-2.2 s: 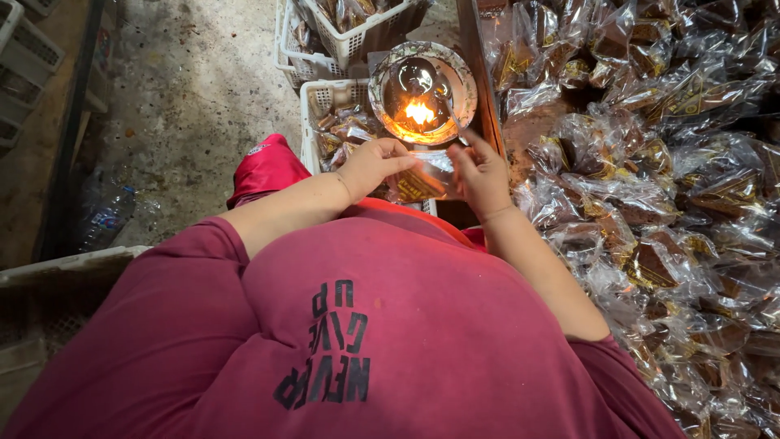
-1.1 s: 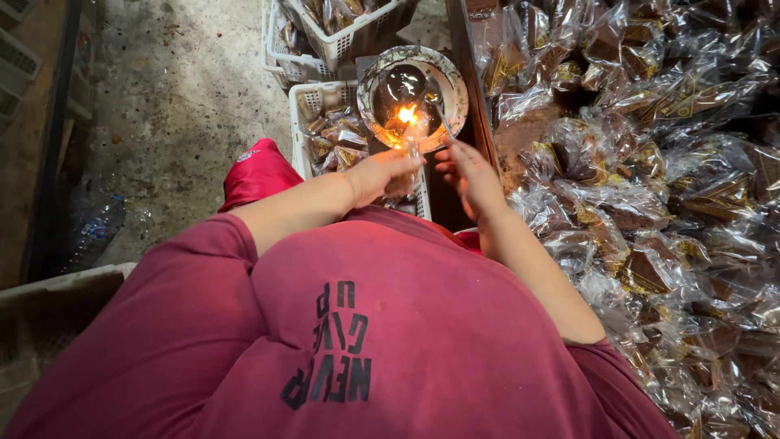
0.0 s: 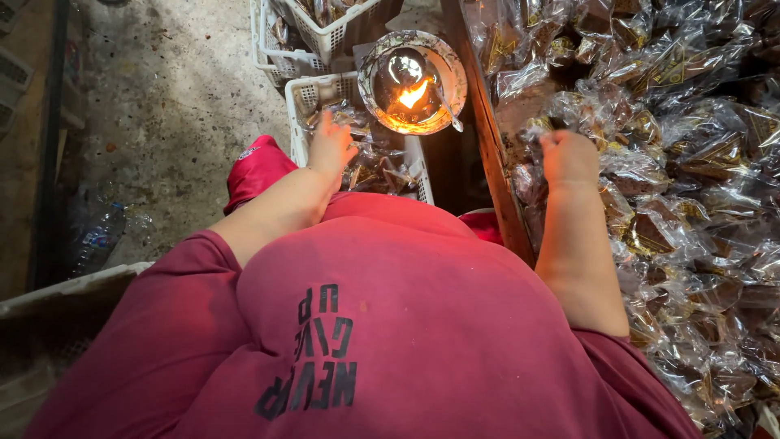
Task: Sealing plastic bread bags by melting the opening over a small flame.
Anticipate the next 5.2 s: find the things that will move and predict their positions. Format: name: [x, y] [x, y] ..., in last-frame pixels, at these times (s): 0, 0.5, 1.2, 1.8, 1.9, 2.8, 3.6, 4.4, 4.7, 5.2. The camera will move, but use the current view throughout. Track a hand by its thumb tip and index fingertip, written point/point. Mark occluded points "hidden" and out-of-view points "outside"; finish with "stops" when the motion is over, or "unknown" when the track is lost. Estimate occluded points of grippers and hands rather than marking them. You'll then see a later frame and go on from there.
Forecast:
brown bread in clear bag: [539, 134] [410, 135] [412, 162] [415, 150] [413, 135] [386, 169] hidden hidden hidden hidden
brown bread in clear bag: [581, 124] [581, 124] [581, 124] [581, 124] [581, 124] [576, 111] [586, 112] [411, 158] [406, 155] [402, 151]
left hand: [347, 124]/[324, 110] [409, 150]/[406, 118] [415, 164]/[409, 142] [410, 149]/[412, 161] [405, 150]/[406, 165] [379, 151]/[377, 152] [406, 162]/[405, 151] [405, 147]/[403, 144] [409, 162]/[398, 133] [402, 151]/[396, 134]
right hand: [536, 145]/[546, 144] [463, 131]/[457, 127] [434, 150]/[431, 153] [415, 119]/[417, 128] [413, 113]/[414, 125] [555, 113]/[582, 97] [584, 106]/[592, 112] [431, 152]/[433, 147] stops

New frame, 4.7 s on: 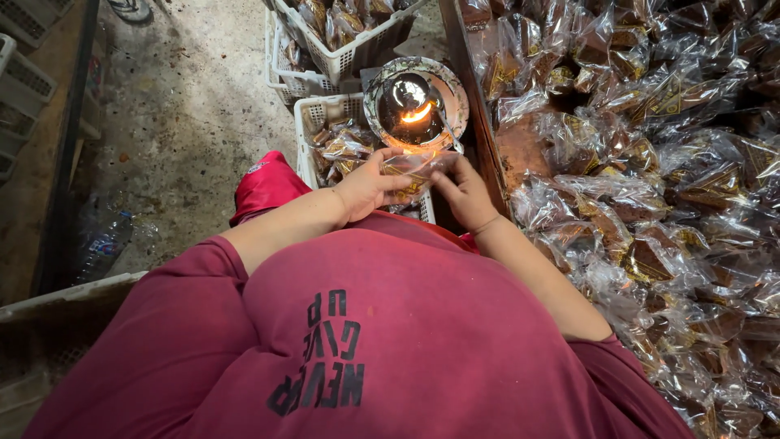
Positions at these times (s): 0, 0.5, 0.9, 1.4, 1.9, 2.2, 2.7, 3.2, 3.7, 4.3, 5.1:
brown bread in clear bag: [408, 174] [404, 171] [421, 182] [419, 182] [403, 160] [429, 181] [410, 192] hidden hidden hidden hidden
brown bread in clear bag: [572, 140] [572, 140] [572, 140] [572, 140] [572, 140] [572, 140] [572, 140] [544, 137] [423, 172] [425, 184] [408, 159]
left hand: [411, 182]/[401, 153] [405, 171]/[399, 155] [405, 173]/[400, 174] [424, 206]/[426, 171] [413, 154]/[413, 167] [431, 196]/[427, 193] [418, 182]/[412, 161] [410, 177]/[405, 159] [414, 187]/[412, 154] [418, 189]/[418, 173] [420, 169]/[415, 173]
right hand: [432, 174]/[434, 167] [436, 173]/[433, 165] [446, 159]/[469, 135] [435, 169]/[437, 180] [468, 151]/[461, 150] [445, 162]/[440, 161] [466, 148]/[464, 153] [550, 136]/[556, 129] [436, 175]/[477, 126] [448, 161]/[451, 141] [487, 145]/[481, 143]

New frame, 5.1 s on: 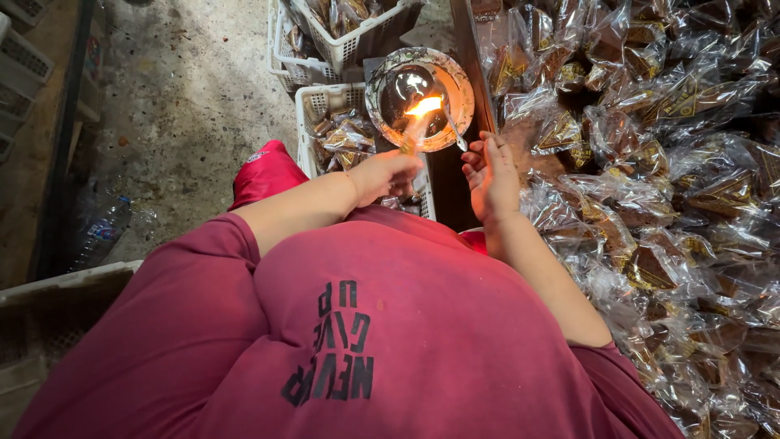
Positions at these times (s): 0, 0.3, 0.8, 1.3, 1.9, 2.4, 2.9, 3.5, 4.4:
brown bread in clear bag: [408, 152] [403, 155] [419, 174] hidden hidden hidden hidden hidden hidden
brown bread in clear bag: [550, 127] [550, 127] [550, 127] [550, 127] [535, 114] [417, 172] [414, 170] [404, 148] [417, 187]
left hand: [420, 164]/[415, 168] [411, 154]/[412, 166] [424, 173]/[422, 151] [404, 178]/[392, 168] [412, 161]/[413, 149] [412, 182]/[405, 164] [404, 159]/[403, 155] [412, 141]/[409, 153] [427, 183]/[425, 161]
right hand: [490, 140]/[484, 139] [469, 144]/[461, 140] [426, 170]/[436, 189] [536, 132]/[554, 124] [541, 126]/[573, 123] [461, 146]/[465, 138] [434, 164]/[440, 167] [483, 139]/[476, 137] [423, 175]/[431, 187]

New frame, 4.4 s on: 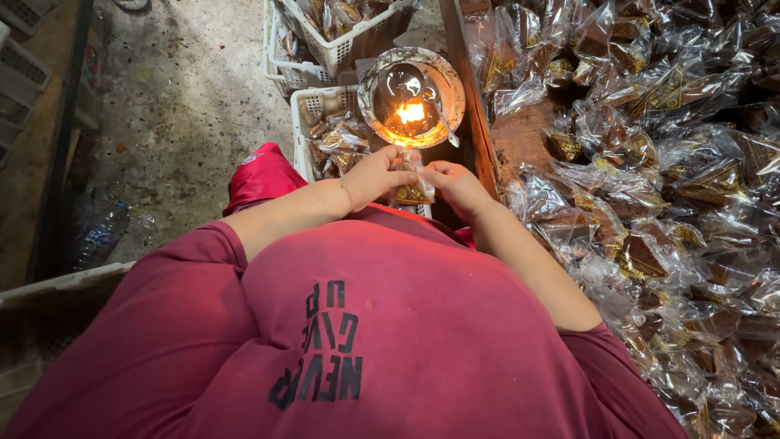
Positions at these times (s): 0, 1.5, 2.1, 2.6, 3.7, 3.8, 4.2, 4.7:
brown bread in clear bag: [524, 91] [423, 149] [403, 172] [411, 170] [399, 147] [406, 154] [407, 163] [317, 154]
left hand: [421, 177]/[418, 156] [413, 181]/[404, 133] [415, 191]/[408, 160] [409, 163]/[408, 154] [404, 141]/[410, 158] [413, 151]/[415, 162] [417, 172]/[408, 142] [303, 133]/[299, 141]
right hand: [416, 170]/[425, 181] [444, 137]/[441, 145] [420, 171]/[445, 126] [431, 154]/[425, 167] [464, 135]/[458, 131] [451, 141]/[441, 141] [417, 165]/[419, 172] [467, 131]/[463, 146]

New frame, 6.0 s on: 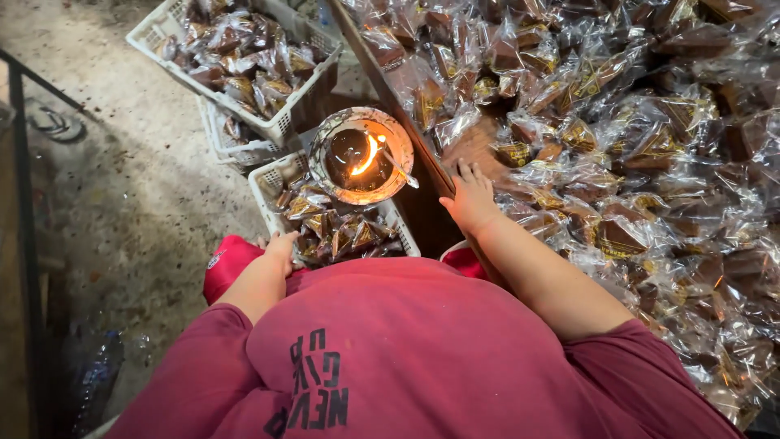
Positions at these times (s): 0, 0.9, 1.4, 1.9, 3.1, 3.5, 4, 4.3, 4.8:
brown bread in clear bag: [446, 119] [446, 119] [446, 119] [446, 119] [446, 119] [480, 138] [401, 225] [385, 225] [383, 225]
left hand: [300, 227]/[275, 231] [340, 229]/[309, 224] [365, 233]/[353, 218] [358, 253]/[355, 246] [274, 323]/[269, 312] [267, 311]/[264, 298] [414, 244]/[395, 223] [391, 244]/[368, 218] [377, 239]/[360, 219]
right hand: [438, 200]/[454, 178] [446, 213]/[457, 194] [449, 211]/[457, 188] [450, 203]/[459, 180] [480, 165]/[455, 130] [487, 140]/[496, 150] [423, 215]/[423, 212] [409, 219]/[406, 219] [407, 219]/[414, 220]

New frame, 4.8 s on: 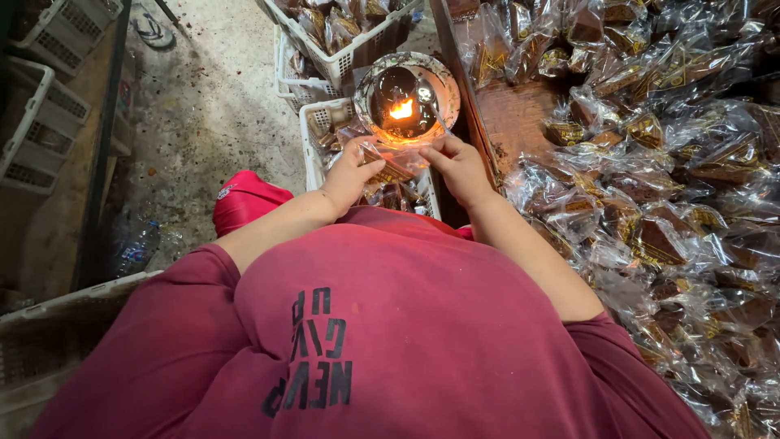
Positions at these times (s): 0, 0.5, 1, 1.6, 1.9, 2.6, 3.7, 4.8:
brown bread in clear bag: [397, 161] [409, 173] [411, 174] [410, 154] [398, 167] hidden hidden hidden
brown bread in clear bag: hidden hidden hidden hidden hidden hidden [580, 107] [406, 156]
left hand: [384, 163]/[373, 140] [394, 160]/[392, 162] [422, 198]/[411, 173] [419, 170]/[418, 173] [401, 169]/[392, 145] [376, 173]/[373, 164] [372, 177]/[370, 170] [396, 171]/[393, 154]
right hand: [417, 149]/[425, 153] [424, 155]/[431, 121] [431, 135]/[431, 147] [426, 142]/[420, 143] [405, 168]/[413, 174] [537, 144]/[589, 128] [561, 123]/[585, 108] [446, 139]/[446, 140]

